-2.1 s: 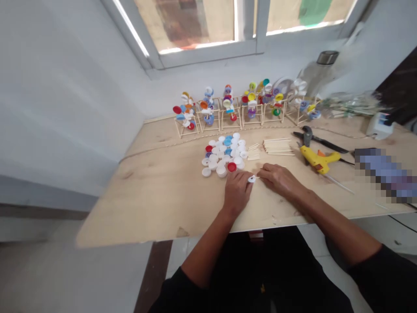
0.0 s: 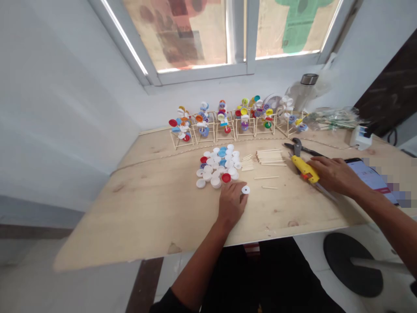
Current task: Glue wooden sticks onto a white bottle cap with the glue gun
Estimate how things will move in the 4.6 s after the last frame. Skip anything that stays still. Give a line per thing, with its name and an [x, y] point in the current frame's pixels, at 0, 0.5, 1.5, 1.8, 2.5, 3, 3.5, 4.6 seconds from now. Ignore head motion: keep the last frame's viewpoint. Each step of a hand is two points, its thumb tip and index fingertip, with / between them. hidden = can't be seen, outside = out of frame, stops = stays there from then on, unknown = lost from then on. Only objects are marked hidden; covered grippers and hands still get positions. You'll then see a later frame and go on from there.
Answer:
yellow glue gun: [306, 170] [318, 162] [274, 197] stops
right hand: [314, 173]/[306, 165] [311, 173]/[303, 167] [268, 205]/[270, 207] [268, 204]/[271, 209] [267, 204]/[270, 209] [267, 204]/[270, 207] stops

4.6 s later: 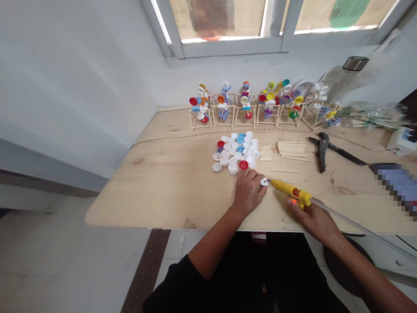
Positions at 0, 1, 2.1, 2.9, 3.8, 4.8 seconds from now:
yellow glue gun: [293, 192] [364, 172] [332, 165] [338, 168] stops
short wooden stick: hidden [289, 182] [289, 182] [285, 181] [273, 181] [273, 182]
right hand: [288, 198]/[287, 199] [351, 178]/[348, 173] [338, 175]/[336, 160] [288, 181]/[288, 182] [277, 183]/[277, 184] [276, 182]/[275, 185]

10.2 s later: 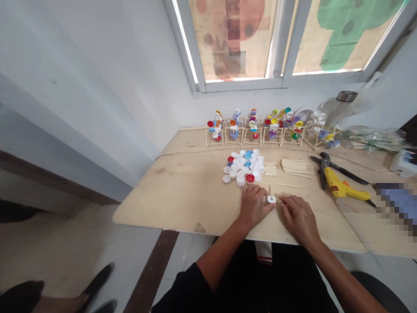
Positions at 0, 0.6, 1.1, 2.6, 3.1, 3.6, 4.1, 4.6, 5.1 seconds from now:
short wooden stick: [270, 190] [270, 192] [268, 197] [263, 201] hidden hidden hidden hidden hidden
long wooden stick: [289, 185] [289, 185] [289, 185] hidden [289, 197] [293, 197] [299, 175] hidden hidden
left hand: [274, 206]/[268, 199] [262, 207]/[267, 203] [262, 209]/[266, 205] [267, 209]/[269, 197] [270, 207]/[270, 200] stops
right hand: [282, 205]/[279, 200] [271, 206]/[278, 203] [277, 207]/[275, 199] [285, 183]/[283, 184] [288, 190]/[288, 186] [292, 196]/[295, 194] [306, 180]/[304, 177] [273, 173]/[271, 174] [278, 183]/[277, 185]

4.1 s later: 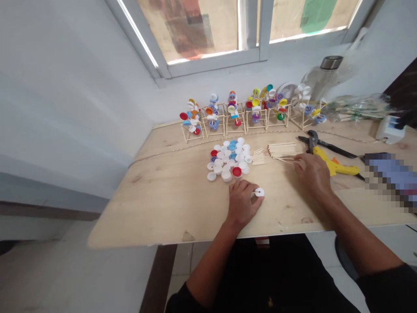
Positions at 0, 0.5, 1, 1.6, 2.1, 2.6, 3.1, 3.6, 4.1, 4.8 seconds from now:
short wooden stick: hidden hidden [262, 175] [263, 176] [268, 190] [267, 189] [267, 189] [269, 183] hidden hidden
right hand: [297, 164]/[294, 161] [261, 162]/[260, 163] [268, 172]/[267, 174] [270, 175]/[268, 177] [272, 190]/[269, 191] [271, 189]/[267, 191] [271, 190]/[268, 191] [275, 183]/[273, 183] [257, 169]/[255, 171] [238, 174]/[235, 168]

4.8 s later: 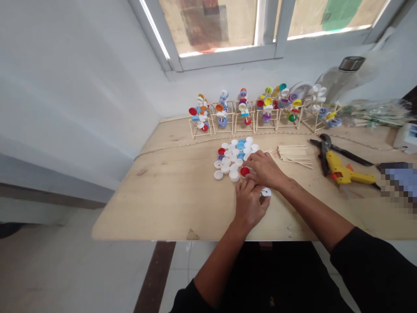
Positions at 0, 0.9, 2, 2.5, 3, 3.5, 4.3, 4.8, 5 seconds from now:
red bottle cap: [245, 171] [245, 171] [265, 168] [262, 170] [253, 171] stops
right hand: [246, 175]/[243, 168] [246, 176]/[244, 170] [266, 171]/[264, 168] [265, 174]/[262, 168] [255, 174]/[253, 168] [283, 178]/[277, 175] [283, 189]/[282, 189] [279, 190]/[278, 192] [277, 191]/[276, 193]

